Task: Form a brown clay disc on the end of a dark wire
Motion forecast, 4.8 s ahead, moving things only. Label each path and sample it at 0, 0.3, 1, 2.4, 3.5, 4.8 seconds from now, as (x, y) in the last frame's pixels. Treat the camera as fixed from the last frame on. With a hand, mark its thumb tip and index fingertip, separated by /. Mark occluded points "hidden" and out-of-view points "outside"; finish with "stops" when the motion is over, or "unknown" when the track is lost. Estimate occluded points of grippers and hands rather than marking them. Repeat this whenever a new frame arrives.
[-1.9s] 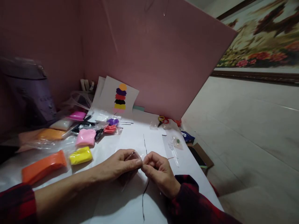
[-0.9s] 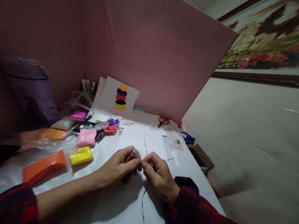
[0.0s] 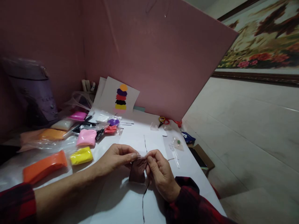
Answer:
clear bag of brown clay: (138, 170) (140, 171) (138, 176) (139, 179) (136, 166) (135, 172)
left hand: (138, 155)/(138, 159) (138, 159)/(137, 162) (137, 160)/(133, 166) (138, 162)/(132, 166) (144, 172)/(137, 175) (139, 182)/(136, 181)
right hand: (148, 155)/(146, 159) (148, 157)/(145, 161) (143, 161)/(144, 166) (144, 161)/(145, 166) (144, 161)/(146, 168) (141, 172)/(144, 175)

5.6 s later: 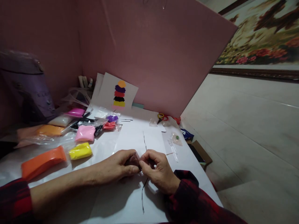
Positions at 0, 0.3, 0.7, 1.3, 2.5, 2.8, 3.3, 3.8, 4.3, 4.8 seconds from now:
left hand: (141, 169)/(136, 168) (140, 171)/(135, 169) (144, 161)/(136, 164) (145, 163)/(136, 166) (143, 153)/(137, 157) (143, 161)/(137, 162) (141, 167)/(136, 166) (141, 169)/(135, 169) (140, 172)/(135, 171) (140, 173)/(136, 171)

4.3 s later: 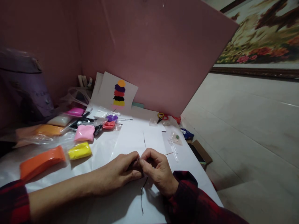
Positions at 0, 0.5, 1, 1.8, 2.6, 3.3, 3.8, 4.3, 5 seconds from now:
clear bag of brown clay: (135, 165) (137, 167) (136, 165) (134, 159) (133, 157) (132, 155) (134, 158) (142, 167) (139, 176)
left hand: (140, 172)/(135, 171) (140, 173)/(135, 171) (141, 172)/(136, 168) (141, 161)/(134, 161) (144, 159)/(138, 162) (142, 149)/(136, 154) (142, 149)/(139, 154) (137, 156)/(134, 161) (137, 162)/(134, 165)
right hand: (140, 160)/(144, 165) (139, 159)/(142, 163) (140, 156)/(141, 163) (140, 155)/(142, 162) (141, 156)/(143, 162) (144, 151)/(145, 160) (145, 153)/(148, 160) (149, 152)/(151, 158) (141, 158)/(143, 163)

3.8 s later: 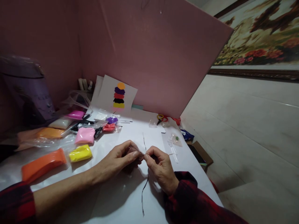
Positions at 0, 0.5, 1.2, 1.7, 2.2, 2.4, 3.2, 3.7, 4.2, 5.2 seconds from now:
clear bag of brown clay: (134, 159) (142, 168) (139, 177) (138, 179) (140, 173) (140, 172) (139, 174) (97, 125) (91, 117) (91, 117)
small bag of red clay: (109, 128) (109, 128) (109, 128) (109, 128) (109, 128) (109, 128) (109, 128) (109, 128) (109, 128) (104, 124)
left hand: (141, 150)/(139, 155) (137, 157)/(134, 162) (137, 164)/(134, 167) (139, 163)/(134, 167) (136, 156)/(132, 161) (137, 156)/(134, 161) (137, 156)/(132, 160) (94, 113)/(91, 118) (115, 134)/(118, 135) (112, 134)/(119, 130)
right hand: (144, 154)/(148, 162) (148, 153)/(151, 159) (140, 160)/(143, 165) (138, 160)/(143, 166) (142, 156)/(145, 161) (143, 155)/(146, 161) (141, 156)/(145, 162) (156, 138)/(154, 137) (161, 132)/(158, 137) (163, 132)/(158, 135)

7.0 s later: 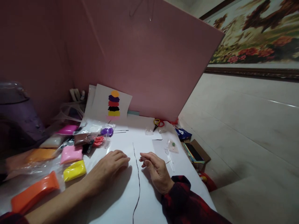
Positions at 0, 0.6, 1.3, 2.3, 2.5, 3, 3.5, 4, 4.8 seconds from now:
left hand: (123, 163)/(129, 167) (142, 167)/(140, 179) (140, 169)/(137, 179) (138, 169)/(137, 175) (139, 170)/(133, 176) (139, 167)/(133, 180) (139, 167)/(135, 182) (139, 169)/(138, 181) (140, 174)/(136, 178)
right hand: (145, 161)/(139, 156) (139, 173)/(135, 170) (139, 178)/(134, 167) (140, 175)/(135, 168) (140, 176)/(134, 164) (140, 175)/(134, 164) (140, 176)/(134, 167) (140, 174)/(135, 172) (139, 177)/(133, 171)

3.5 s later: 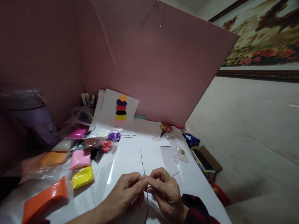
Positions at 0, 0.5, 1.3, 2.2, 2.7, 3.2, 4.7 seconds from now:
left hand: (150, 178)/(144, 195) (150, 180)/(147, 193) (151, 186)/(146, 189) (150, 181)/(144, 194) (150, 185)/(143, 196) (151, 185)/(147, 192) (152, 188)/(145, 195)
right hand: (150, 188)/(145, 178) (151, 186)/(145, 183) (149, 189)/(143, 182) (151, 188)/(144, 181) (149, 192)/(144, 182) (149, 192)/(145, 186) (148, 196)/(144, 187)

